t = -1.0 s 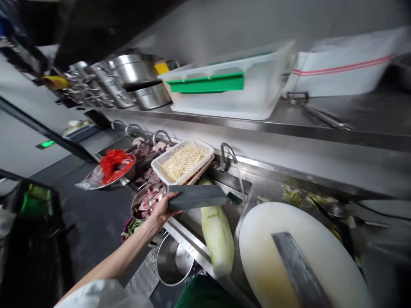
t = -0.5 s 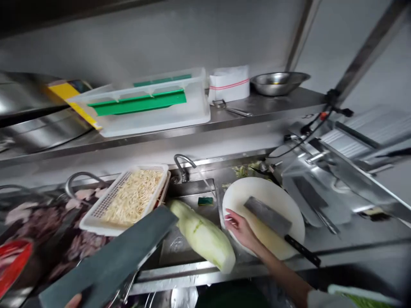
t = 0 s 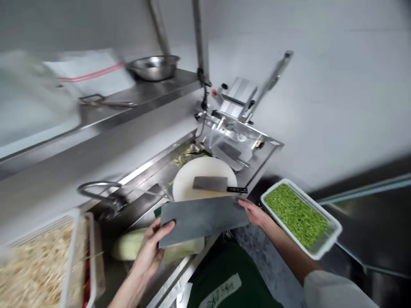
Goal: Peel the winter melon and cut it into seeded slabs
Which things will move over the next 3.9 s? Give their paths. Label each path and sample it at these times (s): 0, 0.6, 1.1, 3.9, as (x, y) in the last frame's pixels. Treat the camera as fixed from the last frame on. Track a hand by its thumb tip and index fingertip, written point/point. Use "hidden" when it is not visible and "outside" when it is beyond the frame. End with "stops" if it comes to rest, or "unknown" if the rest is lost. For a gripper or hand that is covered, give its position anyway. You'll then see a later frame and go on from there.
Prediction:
gray rectangular whetstone: (202, 218) (305, 181) (282, 152) (261, 155)
green and yellow sponge: (159, 211) (159, 211) (159, 211) (162, 190)
left hand: (178, 223)/(173, 218) (229, 181)/(225, 184) (212, 196)/(208, 201) (162, 190)/(158, 182)
right hand: (237, 201)/(234, 200) (325, 187)/(329, 192) (289, 156)/(292, 161) unknown

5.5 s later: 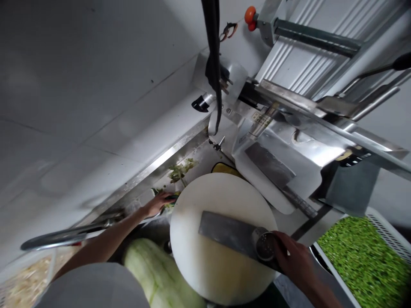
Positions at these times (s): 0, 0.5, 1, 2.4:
green and yellow sponge: (170, 202) (199, 156) (163, 206) (156, 211)
small metal strainer cup: (263, 245) (264, 254) (278, 250) (271, 256)
green vegetable scraps: (182, 169) (183, 172) (162, 220) (156, 240)
left hand: (164, 202)/(176, 201) (190, 161)/(198, 155) (156, 213)/(166, 208) (152, 209)/(157, 207)
right hand: (273, 237)/(267, 234) (276, 247)/(270, 242) (288, 250)/(285, 243) (276, 253)/(276, 248)

